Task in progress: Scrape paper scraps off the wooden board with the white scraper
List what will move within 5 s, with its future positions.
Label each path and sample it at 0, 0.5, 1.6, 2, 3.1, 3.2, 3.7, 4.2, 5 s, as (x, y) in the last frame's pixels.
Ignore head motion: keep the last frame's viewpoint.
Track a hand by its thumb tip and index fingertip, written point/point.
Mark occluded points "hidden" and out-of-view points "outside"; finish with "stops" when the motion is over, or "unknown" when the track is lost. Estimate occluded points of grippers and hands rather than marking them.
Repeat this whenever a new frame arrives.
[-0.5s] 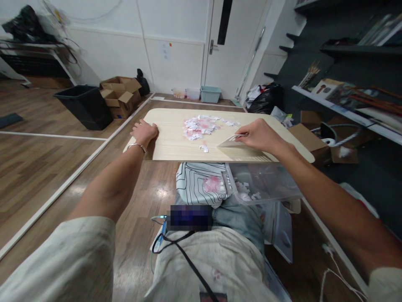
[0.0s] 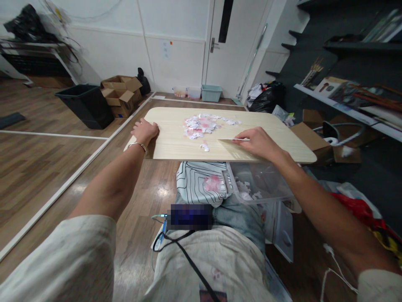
white slotted plastic scraper: (234, 141) (237, 145) (242, 147) (243, 147) (234, 149) (234, 150) (236, 152) (241, 152) (257, 147)
right hand: (231, 140)/(232, 142) (232, 141)/(243, 142) unknown

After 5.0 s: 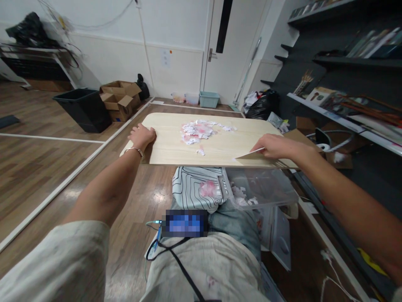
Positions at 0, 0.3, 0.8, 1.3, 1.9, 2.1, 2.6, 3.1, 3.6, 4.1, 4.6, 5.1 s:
white slotted plastic scraper: (252, 153) (257, 154) (258, 156) (251, 146) stops
right hand: (264, 154)/(252, 157) (269, 154)/(254, 156) (272, 159)/(273, 163) (260, 147)/(260, 152) (248, 143)/(250, 141) (251, 142)/(253, 141) (250, 146)/(250, 147) (246, 146)/(250, 145) (247, 145)/(247, 143) stops

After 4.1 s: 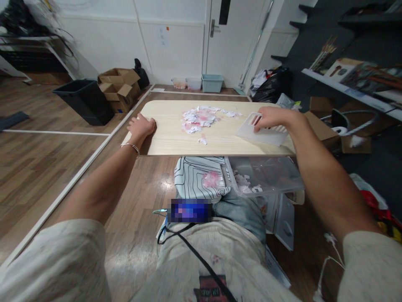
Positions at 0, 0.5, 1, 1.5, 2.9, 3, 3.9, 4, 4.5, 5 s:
white slotted plastic scraper: (261, 131) (261, 132) (259, 132) (260, 133) (231, 133) (228, 133) (255, 138) (265, 139) (263, 140) (258, 145)
right hand: (248, 133)/(249, 128) (252, 131)/(251, 128) (251, 132)/(252, 129) (249, 135)/(253, 131) (232, 135)/(231, 134) (228, 135)/(228, 134) (249, 142)/(254, 136) (258, 143)/(264, 137) (251, 142)/(254, 138) (251, 148)/(248, 145)

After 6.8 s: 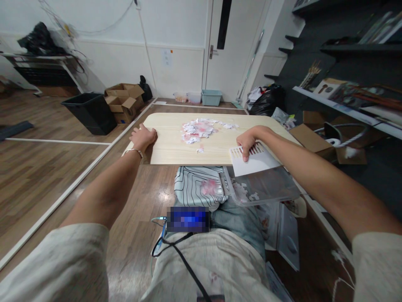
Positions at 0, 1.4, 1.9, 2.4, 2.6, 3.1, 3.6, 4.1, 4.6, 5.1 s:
white slotted plastic scraper: (254, 159) (252, 160) (252, 161) (243, 159) (240, 159) (240, 155) (240, 148) (239, 142) (239, 140) (235, 143)
right hand: (246, 164)/(246, 154) (244, 165)/(246, 155) (243, 166)/(245, 154) (234, 161)/(239, 153) (231, 158)/(242, 152) (234, 148)/(257, 147) unknown

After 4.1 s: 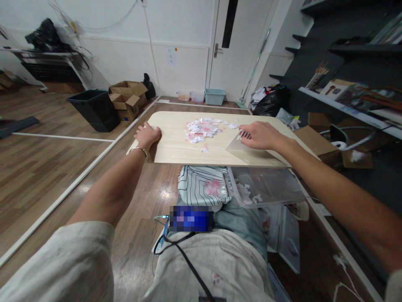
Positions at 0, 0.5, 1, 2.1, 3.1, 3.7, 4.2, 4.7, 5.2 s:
white slotted plastic scraper: (244, 143) (244, 141) (239, 143) (230, 143) (233, 144) (252, 151) (254, 142) stops
right hand: (242, 137)/(241, 136) (239, 133)/(239, 131) (234, 140)/(233, 140) (223, 145)/(224, 147) (230, 143)/(230, 145) (249, 151)/(249, 153) (251, 138)/(250, 136) (249, 137)/(248, 136) (246, 137)/(248, 135)

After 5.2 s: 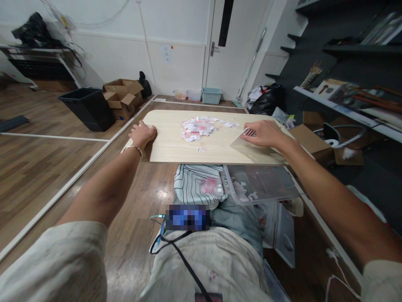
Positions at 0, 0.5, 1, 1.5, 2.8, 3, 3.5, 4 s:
white slotted plastic scraper: (249, 139) (248, 138) (237, 137) (233, 138) (224, 137) (235, 140) (241, 140) hidden
right hand: (242, 136)/(244, 133) (243, 134)/(243, 132) (230, 132)/(230, 132) (225, 134)/(226, 135) (218, 133)/(218, 134) (229, 135)/(230, 137) (230, 127)/(230, 129) unknown

